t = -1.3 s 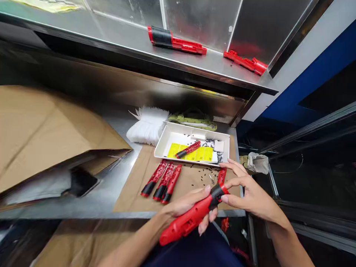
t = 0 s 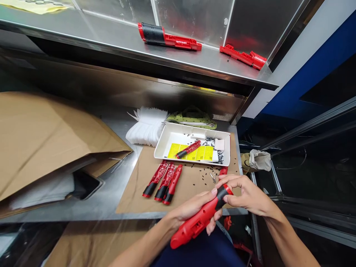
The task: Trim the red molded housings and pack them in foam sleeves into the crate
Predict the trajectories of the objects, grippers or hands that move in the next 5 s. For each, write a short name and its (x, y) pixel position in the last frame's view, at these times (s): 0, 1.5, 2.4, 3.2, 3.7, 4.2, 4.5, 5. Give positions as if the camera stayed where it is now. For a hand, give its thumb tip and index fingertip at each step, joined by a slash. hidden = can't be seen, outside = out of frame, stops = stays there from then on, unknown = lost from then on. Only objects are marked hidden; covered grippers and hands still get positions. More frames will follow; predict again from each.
red housing with black grip: (201, 216) (190, 205) (188, 183) (200, 183) (204, 188) (206, 191) (208, 191) (210, 191)
small metal clippers: (214, 177) (214, 177) hidden (227, 194) (215, 213) (213, 220) stops
left hand: (220, 189)/(221, 204) (191, 178)/(209, 188) (184, 179)/(192, 166) (198, 182)/(201, 163) (203, 180)/(214, 174) (206, 180)/(215, 173) (208, 180)/(217, 174) (209, 180)/(219, 173)
right hand: (222, 200)/(221, 202) (215, 190)/(212, 184) (207, 177)/(211, 176) (232, 192)/(225, 197) (223, 225)/(229, 214) (218, 229)/(225, 225) (218, 230)/(225, 226) (217, 229)/(223, 228)

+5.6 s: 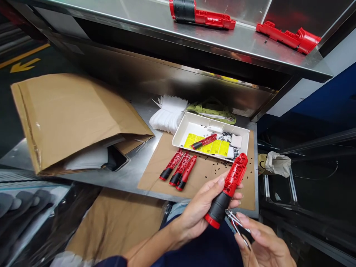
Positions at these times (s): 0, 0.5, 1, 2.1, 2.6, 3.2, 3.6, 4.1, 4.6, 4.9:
red housing with black grip: (228, 190) (229, 191) (230, 192) (230, 191) (231, 190) (231, 190) (231, 189) (232, 189) (208, 173) (204, 172)
small metal clippers: (238, 225) (235, 225) (237, 226) (244, 227) (237, 223) (240, 222) (248, 224) (238, 221) hidden hidden
left hand: (230, 178)/(238, 173) (232, 178)/(241, 173) (233, 180)/(242, 176) (230, 178)/(241, 174) (229, 177)/(242, 173) (229, 177)/(241, 176) (228, 175)/(242, 176) (230, 177)/(242, 176) (210, 185)/(211, 167) (208, 187)/(207, 168)
right hand: (237, 238)/(247, 234) (237, 233)/(241, 234) (236, 241)/(247, 237) (245, 237)/(256, 236) (239, 232)/(245, 232) (238, 236)/(252, 232) (251, 237)/(256, 235) (240, 231)/(249, 229) (243, 186)/(242, 192) (226, 185)/(231, 194)

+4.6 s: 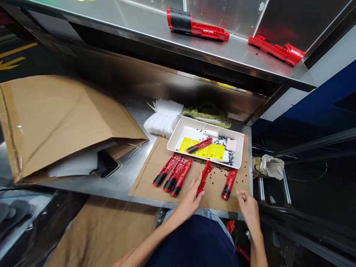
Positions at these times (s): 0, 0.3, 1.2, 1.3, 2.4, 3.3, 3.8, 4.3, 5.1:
red housing with black grip: (229, 184) (230, 182) (222, 195) (222, 196) (226, 196) (228, 197) (230, 199) stops
small metal clippers: hidden hidden (253, 231) (244, 226) (234, 230) (241, 236) (245, 239) (244, 237) (242, 233)
left hand: (206, 190)/(206, 172) (204, 192)/(203, 173) (222, 183)/(230, 174) (226, 190)/(231, 172) (228, 188)/(237, 178) (229, 189)/(239, 175) (231, 190)/(242, 181) (233, 190)/(242, 179) (234, 189)/(243, 177)
right hand: (238, 191)/(238, 197) (222, 190)/(227, 199) (250, 234)/(257, 214) (247, 236)/(258, 223) (229, 241)/(243, 241) unknown

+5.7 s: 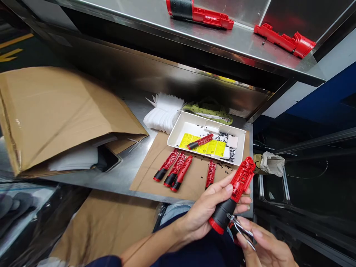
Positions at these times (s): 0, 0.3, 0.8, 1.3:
red housing with black grip: (233, 195) (232, 195) (231, 195) (194, 180)
small metal clippers: (240, 229) (240, 228) (239, 225) (231, 191)
left hand: (237, 185)/(245, 173) (235, 185)/(246, 174) (233, 183)/(246, 175) (195, 189)/(196, 173)

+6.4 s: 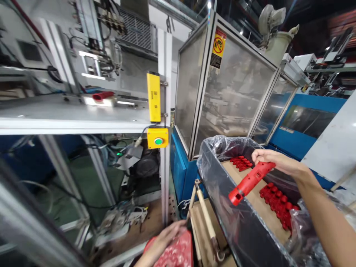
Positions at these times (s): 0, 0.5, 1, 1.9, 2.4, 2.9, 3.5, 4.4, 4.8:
plain red molded housing: (251, 182) outside hidden hidden hidden hidden hidden hidden hidden
left hand: (185, 223)/(189, 222) outside unknown
right hand: (257, 161)/(254, 162) (125, 254)/(125, 253) unknown

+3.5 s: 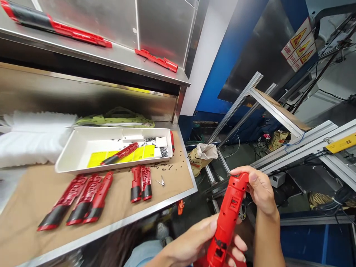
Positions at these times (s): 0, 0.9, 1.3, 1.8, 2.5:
plain red molded housing: (228, 219) (264, 239) (298, 244) outside (324, 231)
left hand: (217, 223)/(240, 224) (260, 237)/(274, 239) (300, 254)/(295, 240) outside (332, 236)/(329, 231)
right hand: (248, 173)/(229, 175) (279, 184)/(255, 183) outside/(305, 261) outside outside/(330, 248)

